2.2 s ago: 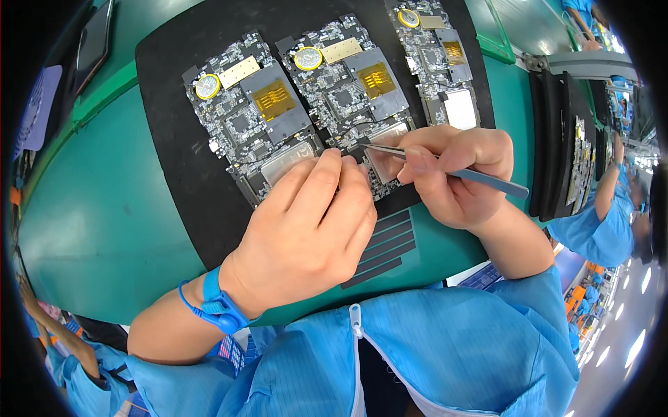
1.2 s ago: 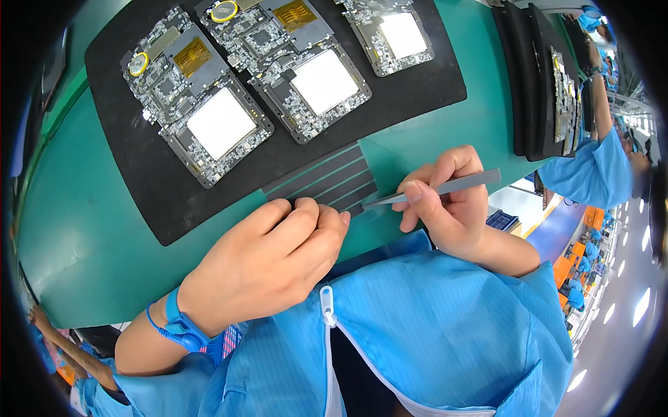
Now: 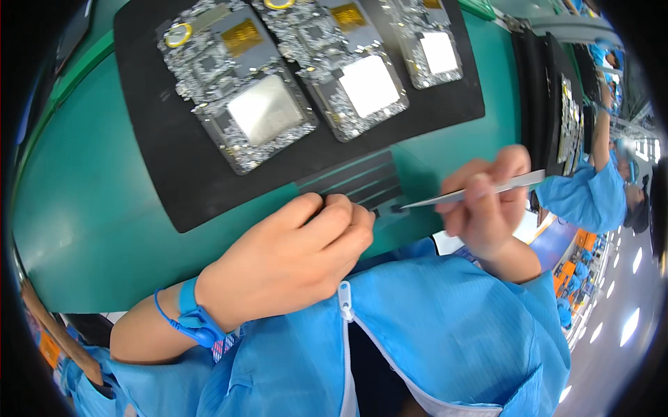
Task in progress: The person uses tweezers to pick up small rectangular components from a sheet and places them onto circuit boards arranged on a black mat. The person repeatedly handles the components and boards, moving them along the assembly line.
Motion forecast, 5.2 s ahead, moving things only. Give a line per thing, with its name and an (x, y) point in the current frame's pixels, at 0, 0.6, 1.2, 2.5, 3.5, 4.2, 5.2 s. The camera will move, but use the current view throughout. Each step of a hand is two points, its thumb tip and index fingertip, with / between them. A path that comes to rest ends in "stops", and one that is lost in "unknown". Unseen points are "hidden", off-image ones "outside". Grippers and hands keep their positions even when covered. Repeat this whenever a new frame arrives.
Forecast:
metal tweezers: (473, 192) (329, 50) (327, 51) (331, 116) (500, 62) hidden outside
black foam mat with three circuit boards: (308, 73) (308, 73) (308, 73) (308, 73) (330, 65) (564, 119) (578, 130)
small black rectangular pad: (397, 208) (242, 107) (241, 105) (247, 104) hidden hidden hidden
left hand: (342, 237)/(353, 222) (239, 172)/(239, 132) (238, 173)/(236, 135) (244, 171)/(233, 134) (113, 174)/(115, 185) (568, 128)/(557, 118) outside
right hand: (474, 179)/(493, 171) (310, 26)/(333, 22) (306, 35)/(330, 26) (276, 123)/(301, 122) (483, 85)/(478, 63) (583, 158)/(587, 160) outside

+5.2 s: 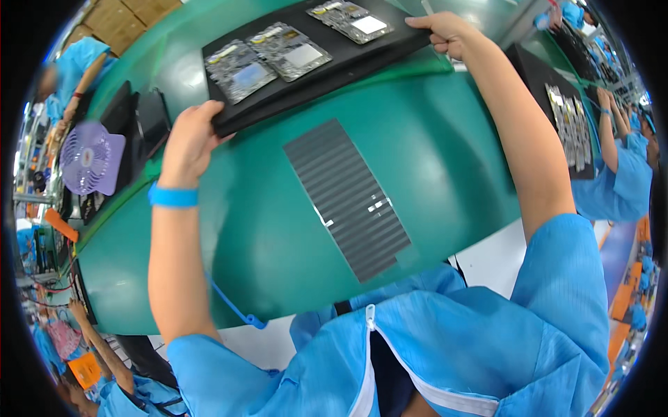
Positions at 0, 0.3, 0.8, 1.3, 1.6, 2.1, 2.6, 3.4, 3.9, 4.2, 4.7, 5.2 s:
metal tweezers: (429, 10) (472, 99) (468, 185) (440, 245) (435, 244) (436, 242) (433, 243) (414, 97) (415, 105) (414, 103) (415, 104) (438, 135)
black foam mat with three circuit boards: (308, 52) (323, 145) (317, 163) stops
black foam mat with three circuit boards: (318, 89) (347, 199) (349, 214) stops
small black rectangular pad: hidden hidden hidden (387, 266) (387, 266) (387, 266) (386, 266) (378, 133) (377, 142) stops
left hand: (217, 104)/(224, 107) (216, 226)/(224, 218) (356, 276)/(368, 259) (369, 285)/(377, 273) (369, 284)/(376, 273) (368, 285)/(376, 273) (369, 283)/(375, 272) (375, 184)/(379, 158) (375, 187)/(378, 162) unknown
right hand: (404, 18)/(420, 28) (443, 106)/(447, 111) (484, 144)/(453, 190) (424, 246)/(430, 243) (425, 246)/(428, 241) (427, 246)/(429, 240) (421, 247)/(422, 238) (412, 78)/(406, 86) (409, 88)/(403, 91) (408, 89)/(401, 90) (408, 91)/(402, 91) (415, 128)/(420, 114)

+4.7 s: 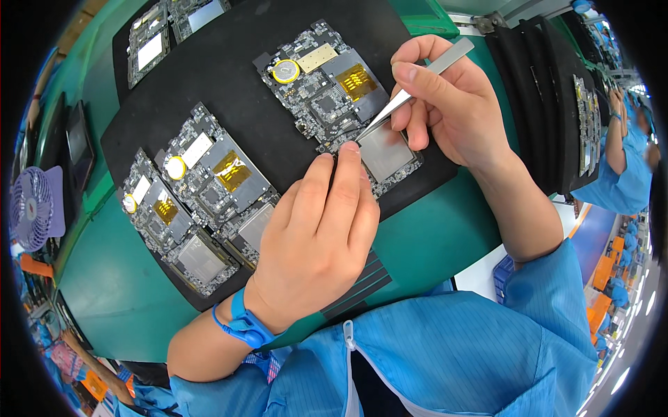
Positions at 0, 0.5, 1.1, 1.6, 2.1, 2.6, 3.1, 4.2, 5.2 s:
metal tweezers: (415, 89) (457, 154) (449, 162) (431, 287) (423, 284) (429, 273) (297, 179) (295, 177) (334, 267)
small black rectangular pad: hidden hidden hidden (363, 302) (363, 302) (364, 299) (249, 227) (252, 220) (241, 220)
left hand: (350, 207)/(354, 174) (356, 210)/(354, 186) (356, 222)/(358, 191) (340, 324)/(347, 313) (342, 320)/(347, 312) (335, 322)/(341, 313) (258, 268)/(246, 253) (262, 271)/(249, 256) (268, 284)/(259, 277)
right hand: (406, 68)/(395, 66) (419, 137)/(430, 117) (416, 153)/(429, 132) (420, 287)/(428, 270) (410, 286)/(416, 266) (432, 262)/(432, 242) (279, 159)/(278, 139) (270, 171)/(281, 136) (321, 267)/(332, 241)

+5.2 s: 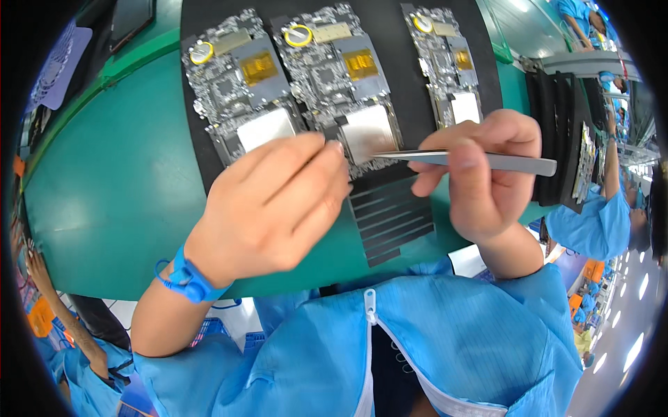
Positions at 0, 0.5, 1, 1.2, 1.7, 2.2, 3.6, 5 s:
metal tweezers: (463, 160) (455, 242) (453, 240) (462, 248) (329, 79) (335, 88) (319, 134) (541, 127)
black foam mat with three circuit boards: (339, 92) (339, 92) (339, 92) (339, 92) (339, 92) (339, 92) (339, 92) (403, 69)
small black rectangular pad: hidden (393, 251) (393, 252) (400, 260) (245, 133) (259, 133) (258, 129) hidden
left hand: (330, 196)/(340, 176) (365, 276)/(382, 258) (363, 275)/(380, 258) (363, 276)/(377, 257) (233, 180)/(233, 148) (246, 181)/(241, 152) (258, 189)/(243, 154) (200, 171)/(205, 141)
right hand: (455, 155)/(466, 138) (446, 239)/(455, 224) (445, 237)/(454, 224) (465, 233)/(472, 224) (311, 61)/(318, 51) (329, 60)/(335, 55) (293, 137)/(303, 133) (521, 145)/(525, 115)

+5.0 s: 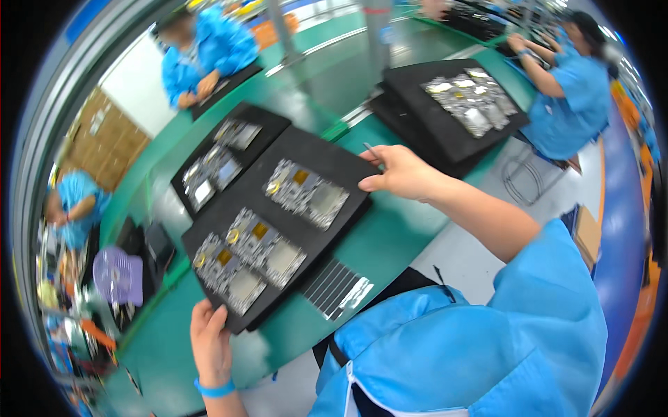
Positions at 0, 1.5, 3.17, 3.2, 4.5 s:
metal tweezers: (374, 155) (368, 270) (326, 181) (326, 181) (329, 186)
black foam mat with three circuit boards: (280, 221) (454, 107) stops
small black rectangular pad: hidden (340, 312) (304, 215) (304, 215) (299, 211)
left hand: (221, 308)/(221, 299) (329, 334)/(335, 318) (308, 238)/(305, 225) (309, 238)/(305, 225) (311, 242)/(306, 220)
right hand: (365, 187)/(365, 160) (355, 277)/(363, 276) (315, 176)/(318, 176) (315, 176)/(318, 176) (320, 185)/(323, 175)

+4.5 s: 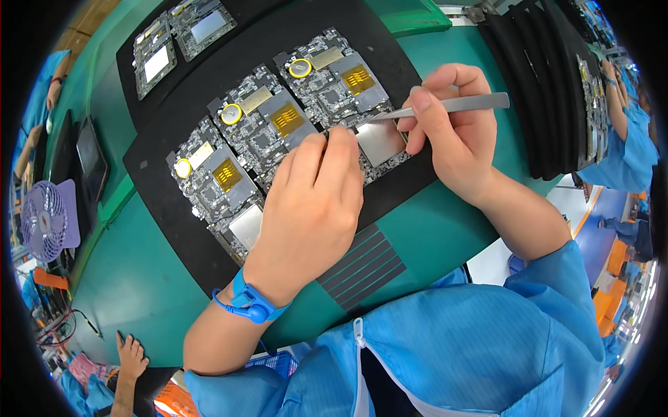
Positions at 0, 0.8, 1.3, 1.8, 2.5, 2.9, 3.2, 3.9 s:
metal tweezers: (432, 108) (420, 138) (452, 233) (413, 289) (416, 291) (332, 112) (338, 118) (338, 116)
small black rectangular pad: hidden hidden hidden (357, 304) (360, 313) (278, 166) (289, 172) (290, 171)
left hand: (346, 182)/(353, 144) (349, 183)/(353, 153) (355, 316)/(358, 302) (348, 324)/(344, 314) (348, 326)/(347, 318) (287, 218)/(279, 198) (289, 217)/(290, 191) (288, 217)/(287, 189)
right hand: (416, 99)/(424, 81) (384, 138)/(390, 123) (444, 226)/(447, 204) (394, 296)/(403, 278) (404, 284)/(412, 262) (317, 100)/(323, 94) (320, 104)/(321, 97) (313, 110)/(319, 98)

